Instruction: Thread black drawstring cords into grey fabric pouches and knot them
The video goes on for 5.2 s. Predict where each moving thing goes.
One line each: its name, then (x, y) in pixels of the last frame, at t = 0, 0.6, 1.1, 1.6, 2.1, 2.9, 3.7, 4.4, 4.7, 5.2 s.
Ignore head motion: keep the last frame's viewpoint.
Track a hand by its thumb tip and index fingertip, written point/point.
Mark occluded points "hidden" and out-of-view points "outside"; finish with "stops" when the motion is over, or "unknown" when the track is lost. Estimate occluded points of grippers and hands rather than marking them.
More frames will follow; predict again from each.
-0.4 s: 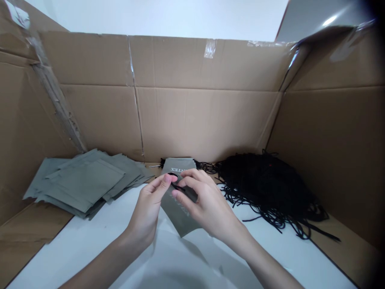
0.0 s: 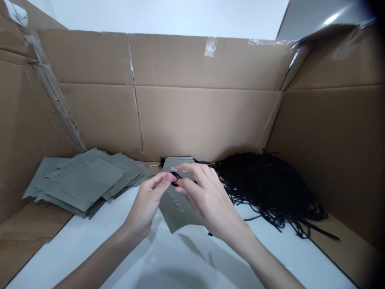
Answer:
grey INTEX pouch with black drawstring: (179, 210) (180, 220) (171, 204) (183, 203) (167, 213) (174, 234) (167, 226) (166, 223) (166, 221) (168, 211)
left hand: (174, 173)/(178, 183) (177, 180)/(174, 193) (170, 177)/(174, 181) (170, 180)/(178, 184) (170, 177)/(173, 175) (175, 187)/(176, 161) (177, 190)/(182, 181) (176, 188)/(181, 177) (176, 191)/(173, 183) (169, 177)/(160, 172)
right hand: (182, 186)/(177, 190) (179, 186)/(177, 195) (176, 186)/(173, 188) (179, 189)/(171, 192) (178, 183)/(177, 190) (181, 194)/(184, 196) (176, 200)/(182, 204) (174, 196)/(191, 186) (174, 194)/(192, 179) (172, 187)/(176, 185)

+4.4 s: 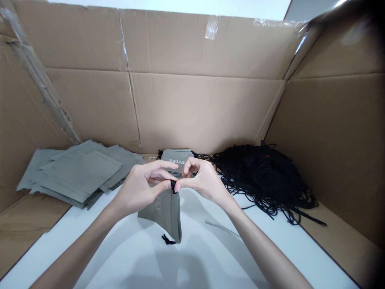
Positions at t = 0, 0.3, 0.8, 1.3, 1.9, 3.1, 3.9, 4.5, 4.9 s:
grey INTEX pouch with black drawstring: (162, 213) (163, 211) (165, 202) (168, 201) (169, 200) (167, 200) (165, 200) (167, 195) (170, 202)
left hand: (173, 179)/(178, 168) (173, 182)/(170, 174) (166, 168)/(157, 163) (167, 171)/(154, 165) (169, 171)/(160, 167) (166, 170)/(161, 166) (169, 173)/(168, 175) (169, 167)/(170, 169) (167, 167)/(167, 171)
right hand: (171, 187)/(188, 177) (171, 185)/(190, 170) (169, 178)/(173, 176) (173, 175)/(169, 177) (177, 178)/(180, 184) (174, 176)/(178, 185) (174, 173)/(172, 180) (168, 178)/(172, 168) (170, 175)/(169, 181)

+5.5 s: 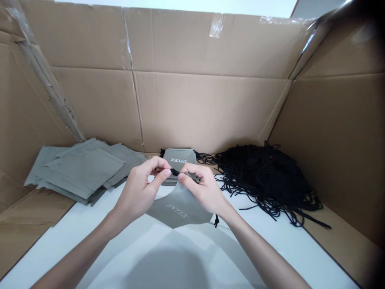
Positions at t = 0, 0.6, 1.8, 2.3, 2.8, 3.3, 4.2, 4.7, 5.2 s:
grey INTEX pouch with black drawstring: (176, 208) (178, 229) (170, 222) (182, 242) (196, 241) (177, 245) (177, 249) (170, 234) (204, 264)
left hand: (170, 169)/(170, 174) (171, 170)/(172, 174) (169, 160)/(174, 166) (172, 173)/(165, 193) (165, 190)/(142, 216) (180, 208)/(177, 206) (174, 204)/(177, 197) (173, 193)/(171, 202) (174, 212)/(156, 229)
right hand: (178, 174)/(187, 186) (175, 177)/(178, 174) (178, 174)/(176, 171) (174, 186)/(182, 196) (177, 197)/(193, 212) (174, 204)/(192, 219) (183, 199)/(188, 210) (180, 195)/(186, 204) (179, 218)/(185, 234)

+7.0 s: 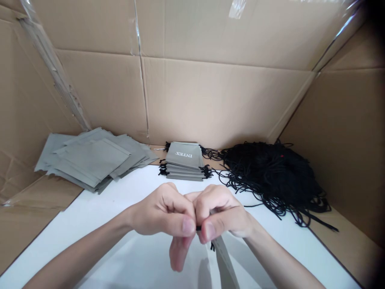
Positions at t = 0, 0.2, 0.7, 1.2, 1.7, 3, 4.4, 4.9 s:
grey INTEX pouch with black drawstring: (226, 265) (231, 258) (220, 250) (239, 261) (224, 253) (170, 245) (183, 152) (182, 152)
left hand: (199, 228)/(186, 250) (193, 193)/(193, 219) (199, 204)/(187, 212) (188, 220)/(168, 231) (187, 221)/(185, 185) (172, 165)/(168, 173) unknown
right hand: (203, 244)/(211, 239) (200, 213)/(210, 222) (197, 193)/(205, 206) (197, 222)/(214, 228) (196, 194)/(207, 209) (197, 191)/(193, 195) (193, 158)/(195, 156) (213, 149)/(209, 150)

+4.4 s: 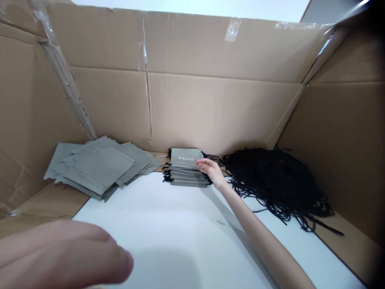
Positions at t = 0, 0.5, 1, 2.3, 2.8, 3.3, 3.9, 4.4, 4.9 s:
bunch of grey fabric pouches: hidden hidden hidden (124, 147) (129, 162) (138, 125) (102, 159) (98, 156) (108, 160)
grey INTEX pouch without cord: hidden hidden hidden hidden hidden hidden hidden (79, 161) (56, 145)
right hand: (198, 164)/(199, 162) (215, 156)/(212, 156) (239, 155)/(245, 151) (117, 152)/(120, 155) (119, 156)/(122, 155) (127, 139)/(139, 132) (105, 189)/(111, 158) (111, 166)/(115, 155) (107, 171)/(111, 167)

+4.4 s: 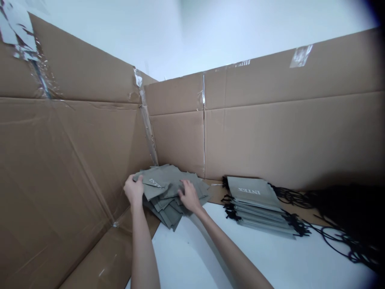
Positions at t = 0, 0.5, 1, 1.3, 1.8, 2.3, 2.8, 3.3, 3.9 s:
bunch of grey fabric pouches: (170, 181) (177, 186) stops
grey INTEX pouch without cord: (150, 183) (139, 169) (146, 172) (169, 179) stops
grey INTEX pouch without cord: hidden (180, 180) (183, 174) (203, 175) (248, 224) (263, 227) (244, 243) (254, 260) (254, 260)
left hand: (140, 175)/(136, 175) (126, 171)/(121, 171) (133, 171)/(128, 171) (151, 169)/(144, 165) (236, 191)/(233, 182) (251, 196)/(248, 192) (246, 200)/(239, 186) (248, 204)/(239, 187) (251, 212)/(245, 194)
right hand: (176, 191)/(178, 180) (172, 195)/(174, 191) (182, 176)/(182, 178) (210, 165)/(213, 171) (290, 201)/(298, 216) outside outside outside unknown

